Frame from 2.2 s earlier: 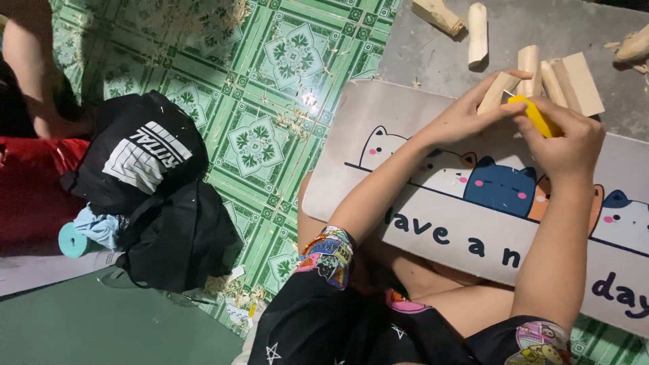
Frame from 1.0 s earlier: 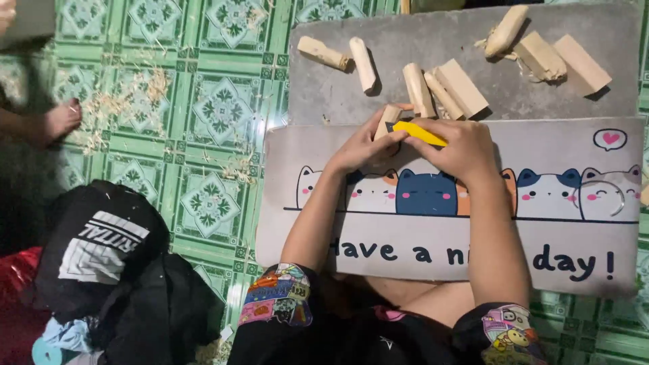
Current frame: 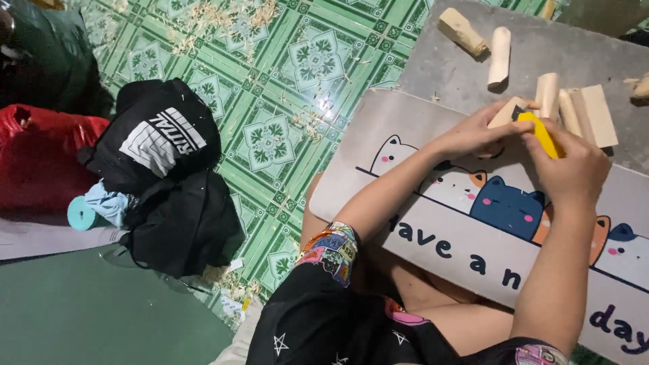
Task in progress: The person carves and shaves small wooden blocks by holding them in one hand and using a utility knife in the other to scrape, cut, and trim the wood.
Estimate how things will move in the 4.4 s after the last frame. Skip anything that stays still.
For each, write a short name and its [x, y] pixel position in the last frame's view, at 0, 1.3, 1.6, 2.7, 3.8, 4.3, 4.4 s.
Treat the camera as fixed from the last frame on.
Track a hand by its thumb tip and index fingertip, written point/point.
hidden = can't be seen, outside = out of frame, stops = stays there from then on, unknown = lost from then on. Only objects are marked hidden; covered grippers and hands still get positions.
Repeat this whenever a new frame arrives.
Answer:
yellow utility knife: [537, 133] [534, 137] [529, 146] [530, 138] stops
left hand: [526, 127]/[537, 107] [520, 131]/[519, 121] [514, 144]/[522, 117] [525, 132]/[536, 102] [522, 137]/[534, 101] [525, 131]/[536, 103] [525, 130]/[537, 102]
right hand: [528, 134]/[547, 120] [516, 139]/[536, 124] [514, 144]/[534, 131] [517, 140]/[532, 124] [518, 142]/[535, 125] [519, 136]/[534, 123] [519, 136]/[535, 122]

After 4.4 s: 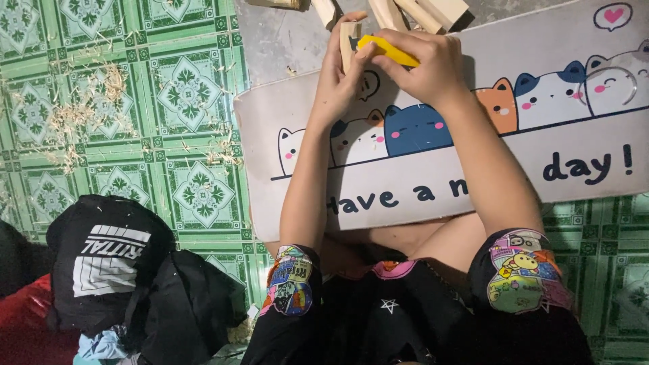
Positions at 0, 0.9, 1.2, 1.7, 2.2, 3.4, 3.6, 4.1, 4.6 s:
left hand: [369, 50]/[361, 13] [363, 44]/[351, 11] [362, 43]/[350, 9] [372, 53]/[364, 16] [370, 47]/[362, 14] [373, 51]/[365, 17] [370, 48]/[361, 15] [375, 50]/[359, 11] [379, 61]/[375, 22]

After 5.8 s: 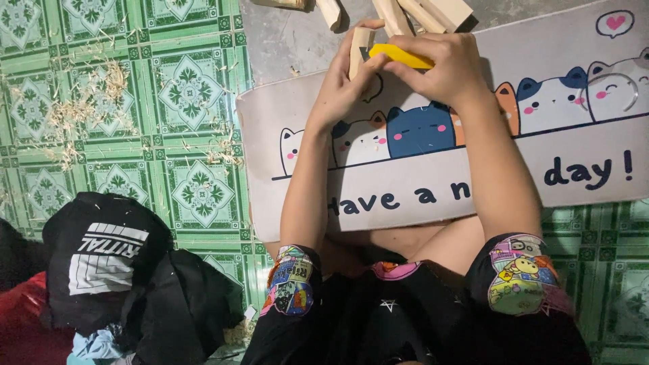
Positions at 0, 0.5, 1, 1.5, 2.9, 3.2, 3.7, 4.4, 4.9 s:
small pale wooden block: [359, 52] [357, 49] [358, 48] [357, 44] [354, 48] [355, 46] [360, 27] [357, 15] [362, 24]
yellow utility knife: [398, 56] [405, 39] [397, 55] [398, 51] [398, 49] [400, 49] [398, 33] [406, 19] [406, 27]
left hand: [380, 58]/[376, 21] [380, 54]/[369, 18] [380, 58]/[371, 16] [379, 55]/[371, 19] [376, 51]/[372, 19] [375, 53]/[360, 11] [380, 38]/outside [380, 17]/outside [380, 25]/outside
right hand: [384, 61]/[392, 38] [391, 47]/[398, 22] [384, 63]/[391, 38] [386, 61]/[389, 37] [383, 54]/[392, 29] [386, 61]/[390, 35] [387, 49]/[394, 20] [395, 34]/[400, 4] [393, 38]/[403, 10]

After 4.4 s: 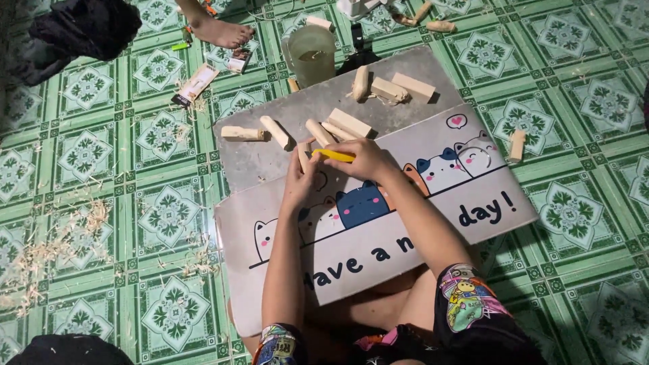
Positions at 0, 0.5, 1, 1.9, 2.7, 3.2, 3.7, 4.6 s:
small pale wooden block: [303, 157] [307, 161] [310, 164] [306, 167] [311, 172] [311, 172] [312, 173] [305, 172]
yellow utility knife: [333, 155] [334, 160] [337, 162] [337, 163] [339, 172] [338, 170] [339, 170] [333, 171]
left hand: [317, 156]/[313, 141] [318, 160]/[318, 145] [322, 163]/[318, 147] [318, 163]/[313, 152] [328, 175]/[318, 153] [322, 171]/[320, 155] [325, 172]/[318, 155] [314, 167]/[312, 155]
right hand: [328, 163]/[327, 149] [328, 166]/[330, 151] [330, 168]/[332, 154] [326, 168]/[332, 155] [329, 178]/[332, 166] [327, 175]/[333, 163] [329, 176]/[334, 164] [321, 175]/[326, 162]

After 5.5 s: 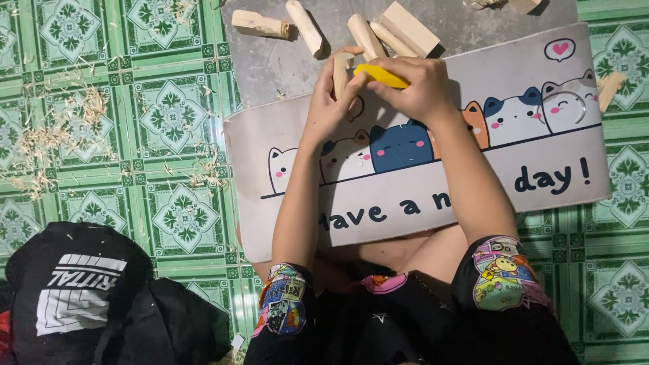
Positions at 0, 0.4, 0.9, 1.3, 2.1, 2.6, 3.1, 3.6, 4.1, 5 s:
left hand: [363, 77]/[360, 49] [359, 75]/[357, 52] [366, 82]/[357, 45] [360, 76]/[359, 52] [359, 76]/[351, 45] [337, 71]/[352, 45] [362, 77]/[362, 51] [364, 83]/[360, 56] [363, 84]/[348, 48] [365, 80]/[364, 64]

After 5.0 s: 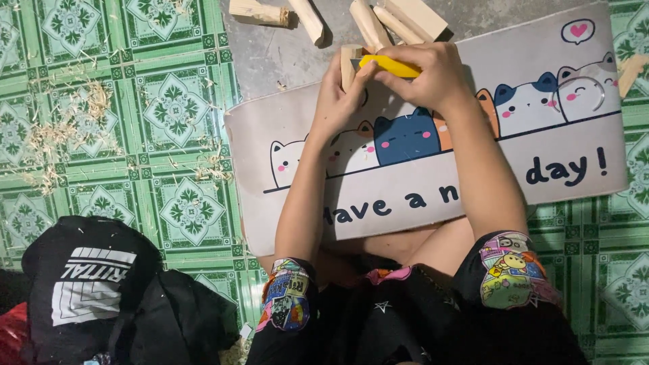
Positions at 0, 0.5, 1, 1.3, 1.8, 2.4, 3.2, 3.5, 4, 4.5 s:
small pale wooden block: [349, 67] [342, 67] [347, 58] [350, 60] [356, 60] [364, 66] [366, 64] [393, 77] [364, 61] [372, 62]
yellow utility knife: [388, 66] [392, 51] [383, 69] [381, 70] [389, 68] [394, 66] [401, 57] [398, 60] [395, 65] [408, 56]
left hand: [371, 67]/[370, 50] [357, 58]/[363, 53] [326, 51]/[354, 44] [327, 51]/[363, 52] [332, 52]/[370, 39] [347, 57]/[370, 50] [349, 60]/[376, 55] [372, 71]/[399, 68] [346, 51]/[373, 78] [355, 59]/[373, 59]
right hand: [375, 74]/[379, 54] [378, 57]/[380, 38] [370, 77]/[380, 54] [367, 78]/[379, 59] [371, 75]/[386, 56] [379, 73]/[392, 53] [378, 70]/[398, 48] [491, 6]/[513, 4] [380, 71]/[396, 55] [384, 64]/[405, 44]

